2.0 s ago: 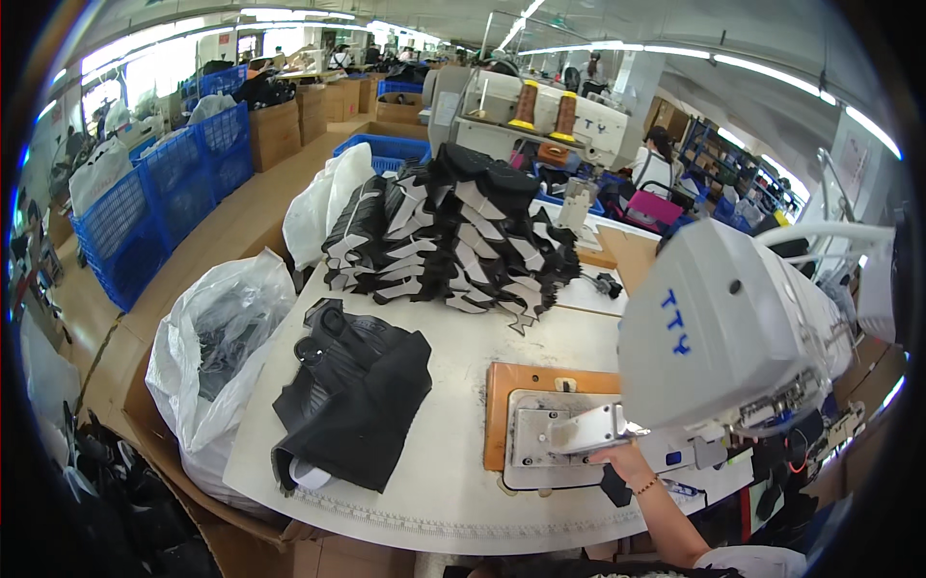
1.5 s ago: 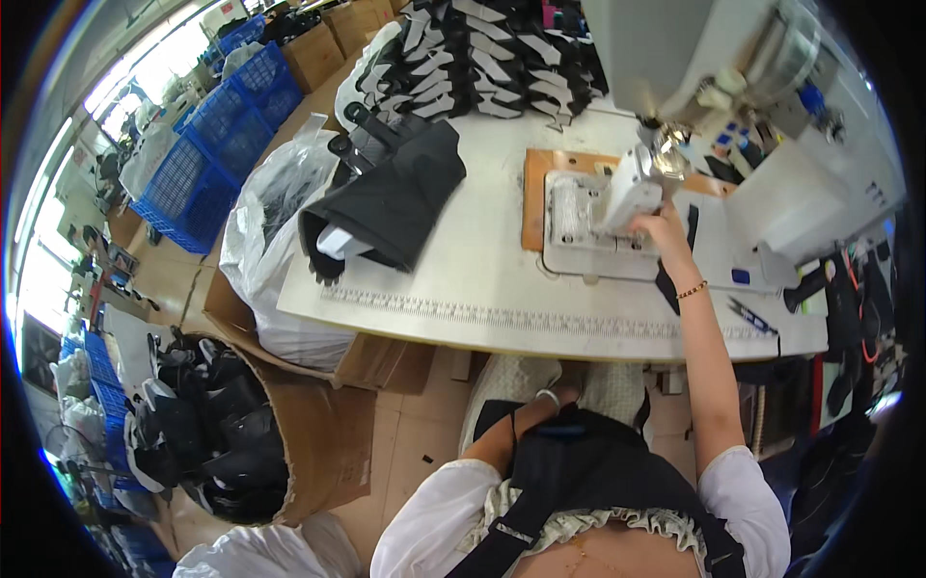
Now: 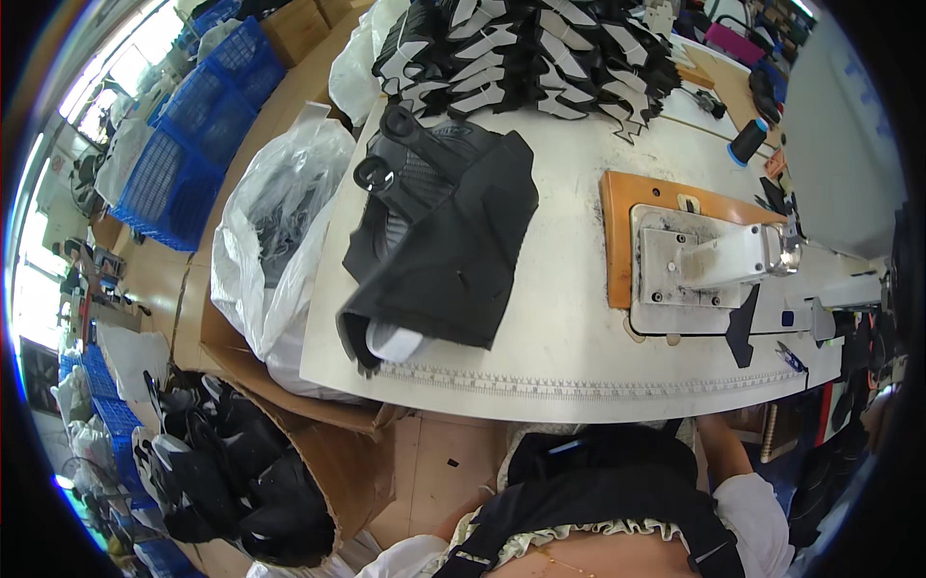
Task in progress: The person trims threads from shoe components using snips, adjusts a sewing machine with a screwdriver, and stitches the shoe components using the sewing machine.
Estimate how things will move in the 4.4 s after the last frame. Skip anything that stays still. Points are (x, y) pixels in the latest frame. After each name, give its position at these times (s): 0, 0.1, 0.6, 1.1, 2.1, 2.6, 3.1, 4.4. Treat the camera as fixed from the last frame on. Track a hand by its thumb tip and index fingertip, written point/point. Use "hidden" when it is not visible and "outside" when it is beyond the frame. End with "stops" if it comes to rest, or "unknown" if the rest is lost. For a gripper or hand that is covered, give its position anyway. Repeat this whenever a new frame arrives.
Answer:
black boot upper with straps: (441, 238) (441, 238) (441, 238) (441, 238) (441, 238) (432, 244) (496, 367) (707, 447)
left hand: (484, 477)/(488, 480) (490, 476)/(493, 480) (519, 450)/(520, 456) (512, 426)/(510, 430) (384, 287)/(378, 310) (421, 322)/(394, 318) (350, 300)/(372, 315) (733, 409)/(765, 358)
right hand: (690, 418)/(689, 419) (690, 413)/(690, 414) (689, 413)/(688, 412) (692, 426)/(691, 426) (775, 487)/(774, 496) (486, 140)/(500, 126) (676, 404)/(672, 390) (716, 428)/(722, 415)

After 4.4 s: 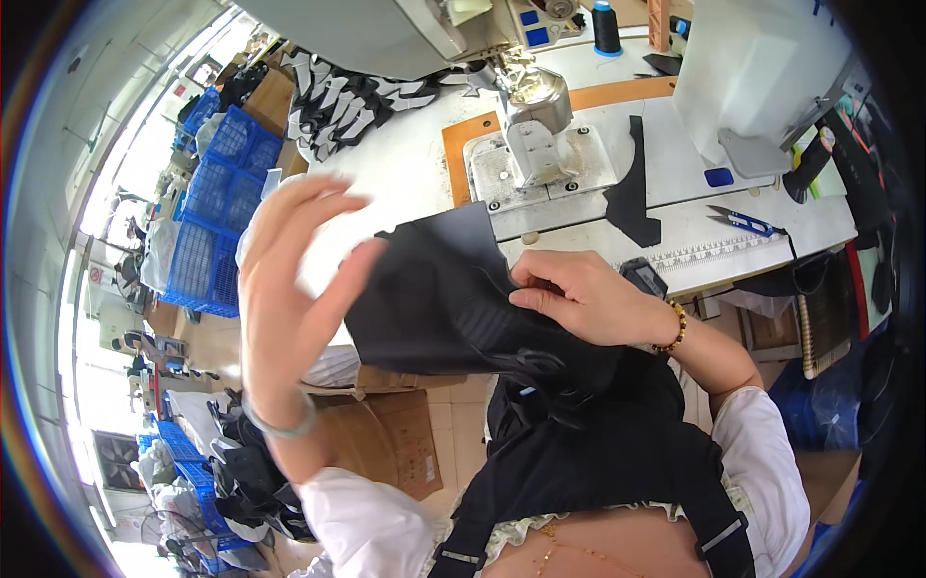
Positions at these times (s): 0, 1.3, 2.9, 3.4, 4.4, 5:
black boot upper with straps: (470, 311) (490, 218) (494, 218) (502, 188) (496, 192) (488, 179)
left hand: (340, 237)/(317, 191) (472, 161)/(482, 151) (477, 145)/(483, 142) (488, 113)/(488, 109) (445, 92)/(457, 84) (423, 67)/(466, 60)
right hand: (520, 300)/(532, 286) (571, 91)/(592, 98) unknown

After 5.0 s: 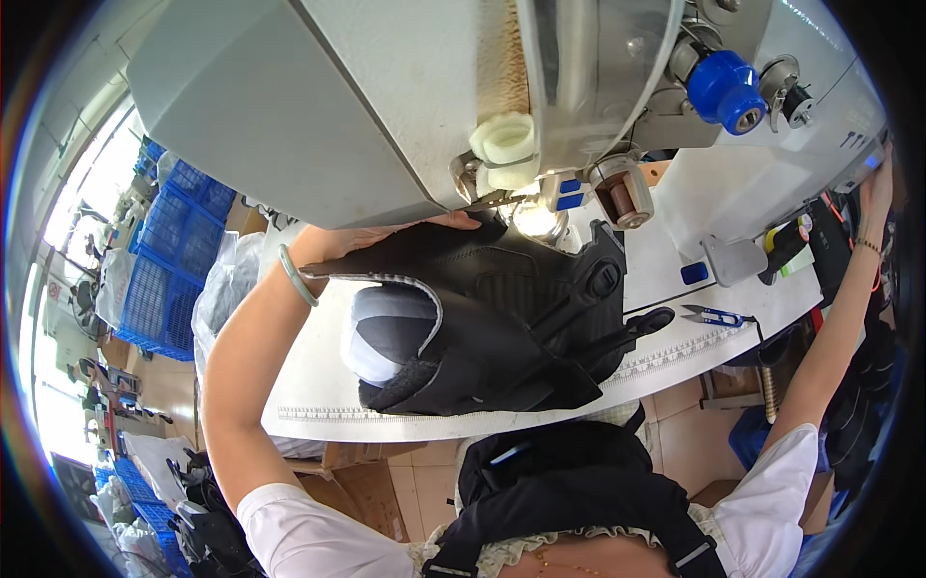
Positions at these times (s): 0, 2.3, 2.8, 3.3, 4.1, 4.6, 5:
black boot upper with straps: (477, 321) (485, 327) (483, 327) (437, 366) (370, 392) (371, 365) (369, 363)
left hand: (407, 177)/(456, 166) (478, 228)/(479, 225) (473, 237)/(473, 225) (369, 317)/(373, 293) (290, 374)/(290, 354) (307, 345)/(308, 324) (311, 353)/(309, 331)

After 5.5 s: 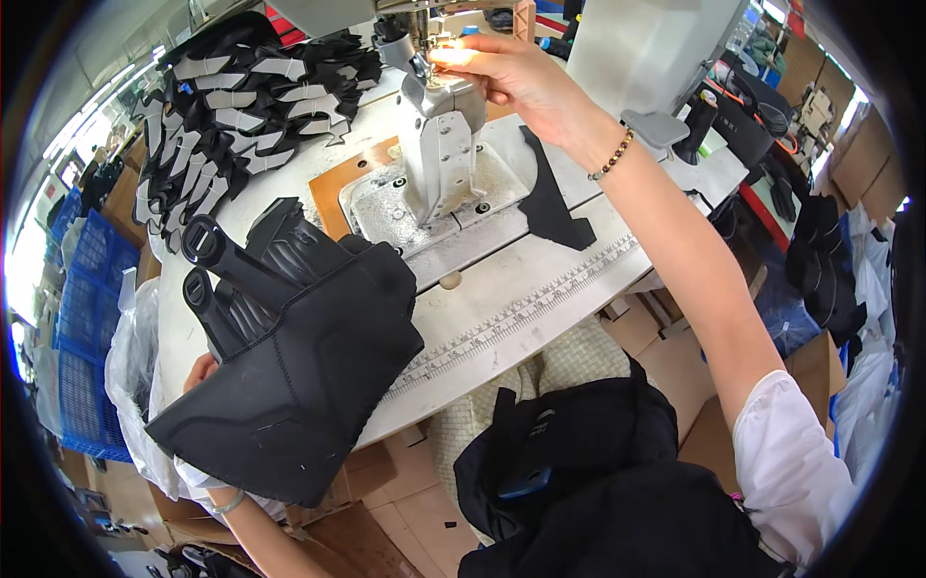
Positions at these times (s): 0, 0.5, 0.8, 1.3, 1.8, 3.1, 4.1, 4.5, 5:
black boot upper with straps: (294, 351) (294, 344) (261, 325) (235, 320) stops
long green-handled screwdriver: hidden hidden hidden hidden hidden hidden outside (596, 280) (625, 192)
left hand: (219, 376)/(218, 356) (217, 376)/(217, 359) (171, 350)/(172, 335) (106, 415)/(107, 408) (241, 491)/(254, 457) (266, 507)/(262, 510) outside (459, 360)/(449, 354) (380, 65)/(411, 81)
right hand: (444, 61)/(438, 71) (459, 69)/(441, 70) (565, 157)/(557, 149) (639, 263)/(641, 262) (468, 362)/(467, 357) (474, 342)/(472, 344) (518, 501)/(466, 474) (594, 313)/(575, 313) (653, 230)/(632, 218)

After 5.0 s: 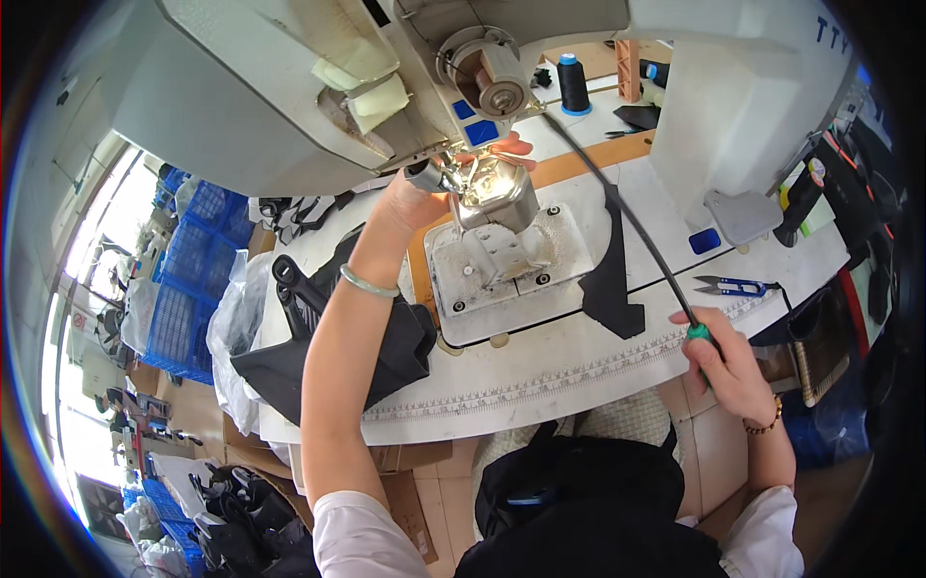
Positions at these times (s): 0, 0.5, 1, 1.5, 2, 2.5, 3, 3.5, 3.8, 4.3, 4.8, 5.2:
long green-handled screwdriver: (677, 296) (677, 269) (676, 257) (676, 256) (696, 225) (706, 204) (709, 200) (711, 199) stops
left hand: (446, 136)/(484, 143) (446, 156)/(505, 147) (444, 172)/(507, 146) (438, 165)/(499, 148) (446, 155)/(499, 151) (445, 176)/(512, 135) (446, 164)/(511, 139) (440, 172)/(511, 137) (439, 169)/(512, 139) (441, 161)/(510, 137) (455, 152)/(512, 138) (452, 151)/(511, 138)
right hand: (691, 346)/(676, 326) (709, 293)/(681, 289) (710, 277)/(681, 280) (712, 277)/(684, 283) (730, 242)/(704, 250) (751, 223)/(729, 226) (753, 222)/(732, 217) (753, 220)/(732, 224) (753, 217)/(732, 224) (753, 214)/(732, 225) (756, 216)/(737, 218) (755, 206)/(735, 217)

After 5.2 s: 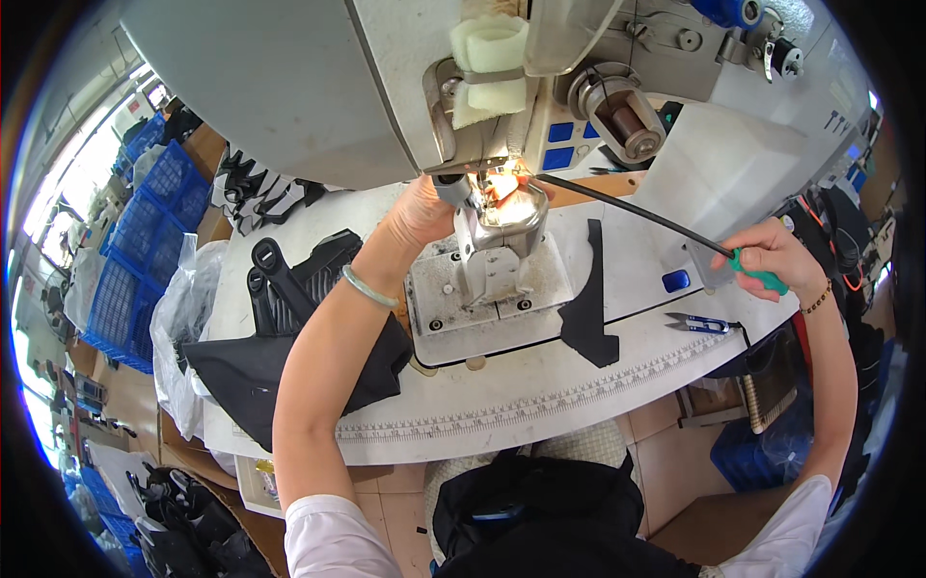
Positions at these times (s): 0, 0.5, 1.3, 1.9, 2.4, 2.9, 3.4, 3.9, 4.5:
black boot upper with straps: (278, 344) (278, 344) (278, 344) (278, 344) (278, 344) (278, 344) (294, 364) (330, 453) (417, 404)
long green-handled screwdriver: (703, 241) (703, 240) (391, 535) (279, 472) (253, 460) (253, 460) hidden hidden hidden
left hand: (469, 165)/(520, 161) (461, 173)/(524, 162) (132, 440)/(135, 423) (292, 515)/(293, 501) (250, 496)/(279, 484) (250, 478)/(255, 477) (204, 402)/(224, 404) (241, 461)/(257, 468) (247, 472)/(284, 458)
right hand: (740, 257)/(718, 264) (740, 257)/(716, 264) (405, 546)/(407, 549) (260, 476)/(276, 468) (285, 515)/(266, 503) (429, 360)/(416, 339) (306, 233)/(315, 218) (414, 464)/(409, 454) (510, 415)/(533, 396)

